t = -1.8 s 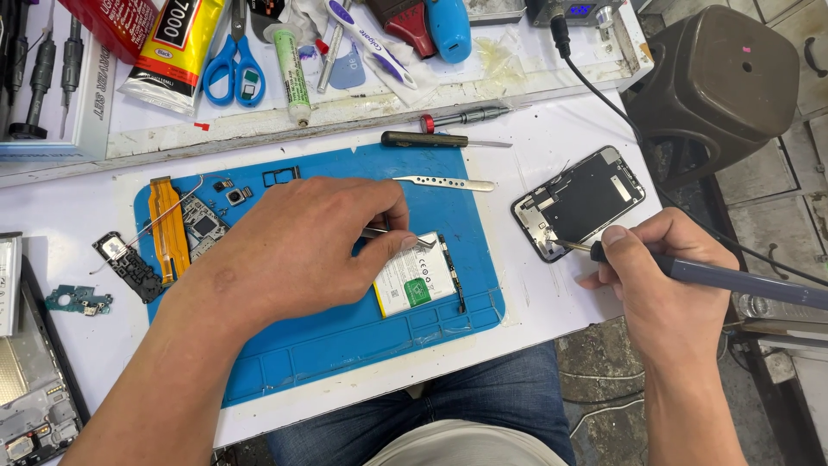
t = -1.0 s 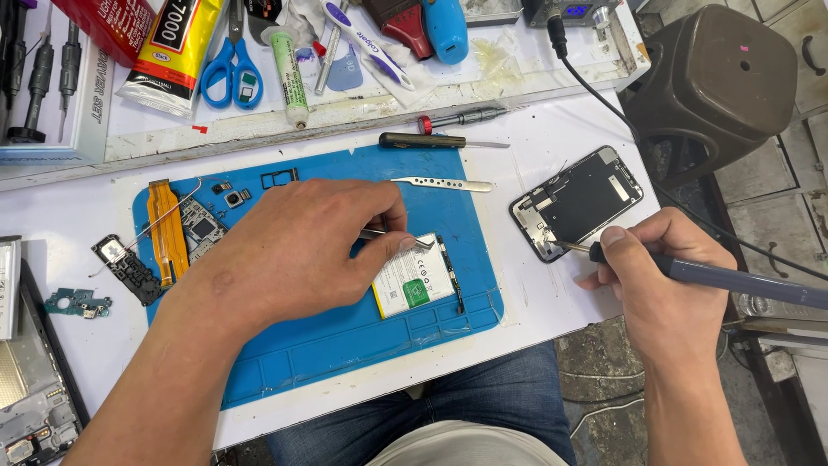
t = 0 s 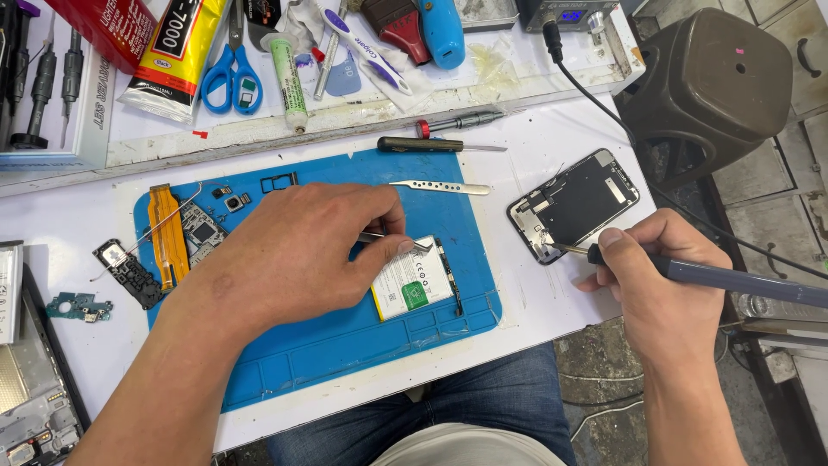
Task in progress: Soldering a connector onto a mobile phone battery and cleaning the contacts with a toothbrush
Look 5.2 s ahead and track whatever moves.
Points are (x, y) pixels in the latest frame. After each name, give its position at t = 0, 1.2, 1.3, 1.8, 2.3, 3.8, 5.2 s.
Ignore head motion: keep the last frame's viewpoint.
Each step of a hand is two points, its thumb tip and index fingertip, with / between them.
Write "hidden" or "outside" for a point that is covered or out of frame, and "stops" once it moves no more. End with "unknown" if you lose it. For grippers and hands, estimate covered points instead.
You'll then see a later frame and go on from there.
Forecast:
grey-blue soldering iron: (704, 276) (716, 272) (692, 296) (601, 288) stops
right hand: (610, 230)/(615, 261) (624, 229)/(633, 257) (610, 244)/(623, 273) (511, 248)/(526, 277) stops

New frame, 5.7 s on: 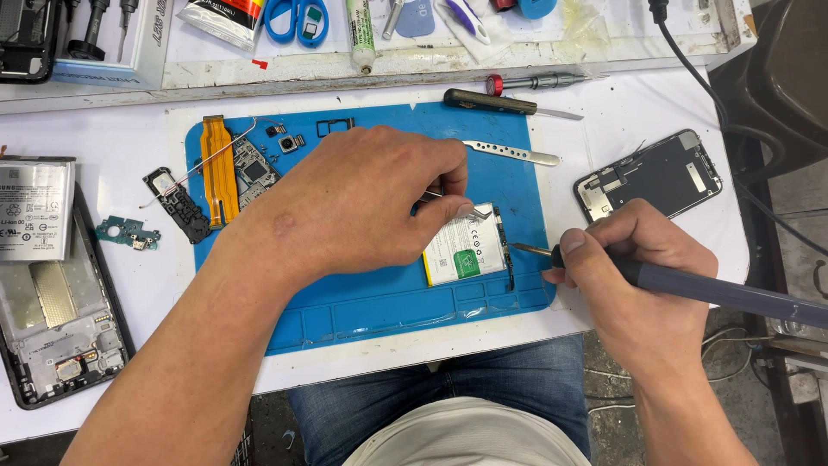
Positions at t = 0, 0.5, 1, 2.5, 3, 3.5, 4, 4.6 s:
grey-blue soldering iron: (678, 283) (681, 284) (679, 286) (803, 289) (782, 288) (789, 281) (796, 281) (778, 281)
curved metal tweezers: (430, 195) (429, 194) (429, 195) (445, 203) (468, 213) (483, 164) (467, 170) (462, 181)
left hand: (466, 207)/(441, 207) (466, 208)/(442, 208) (466, 207)/(442, 210) (468, 281)/(434, 206) (510, 269)/(436, 215) (522, 216)/(466, 154) (506, 198)/(476, 146) (502, 207)/(474, 158)
right hand: (570, 230)/(583, 260) (573, 227)/(585, 260) (568, 230)/(585, 263) (721, 215)/(720, 247) (693, 217)/(702, 249) (699, 212)/(703, 245) (702, 214)/(707, 251) (687, 214)/(694, 252)

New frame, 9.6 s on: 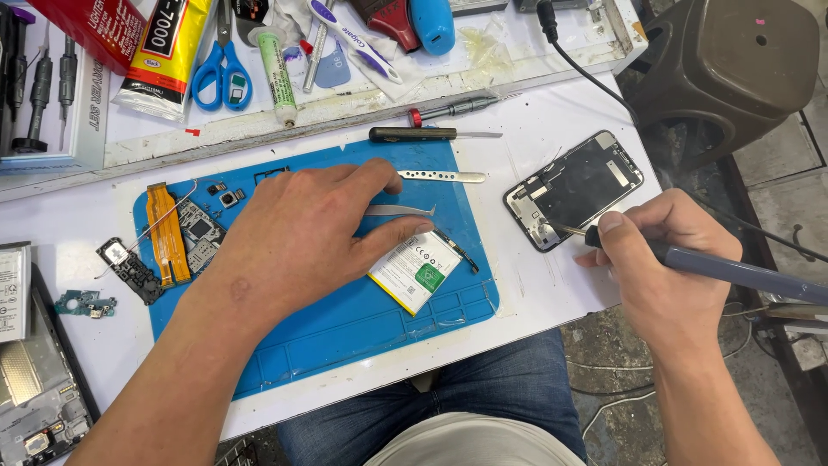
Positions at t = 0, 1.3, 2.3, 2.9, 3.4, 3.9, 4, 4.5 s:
grey-blue soldering iron: (688, 261) (684, 262) (711, 255) stops
left hand: (426, 226)/(388, 193) (426, 226)/(386, 194) (419, 210)/(394, 195) (420, 215)/(390, 188) stops

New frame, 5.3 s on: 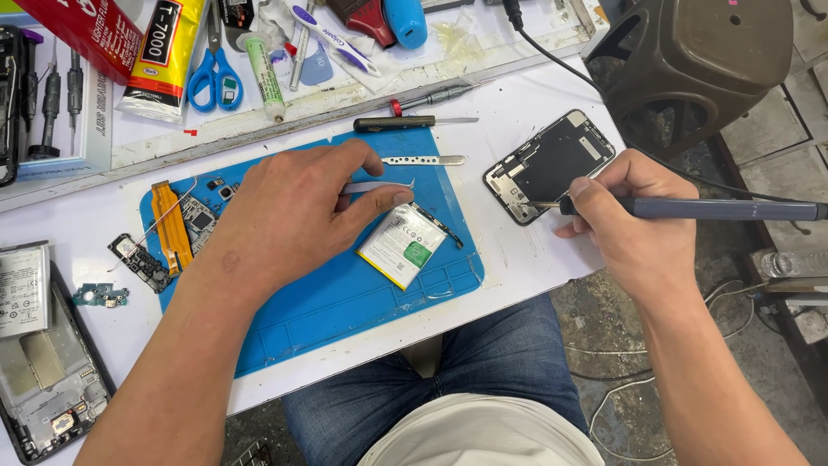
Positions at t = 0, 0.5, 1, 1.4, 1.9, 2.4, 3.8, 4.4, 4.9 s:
grey-blue soldering iron: (675, 210) (615, 225) (551, 227) (529, 264) (521, 287) (521, 284) (551, 227) stops
right hand: (576, 179)/(591, 208) (511, 183)/(533, 198) (480, 194)/(485, 209) (475, 245)/(475, 222) (514, 251)/(458, 249) (528, 261)/(463, 254) (471, 186)/(485, 212) stops

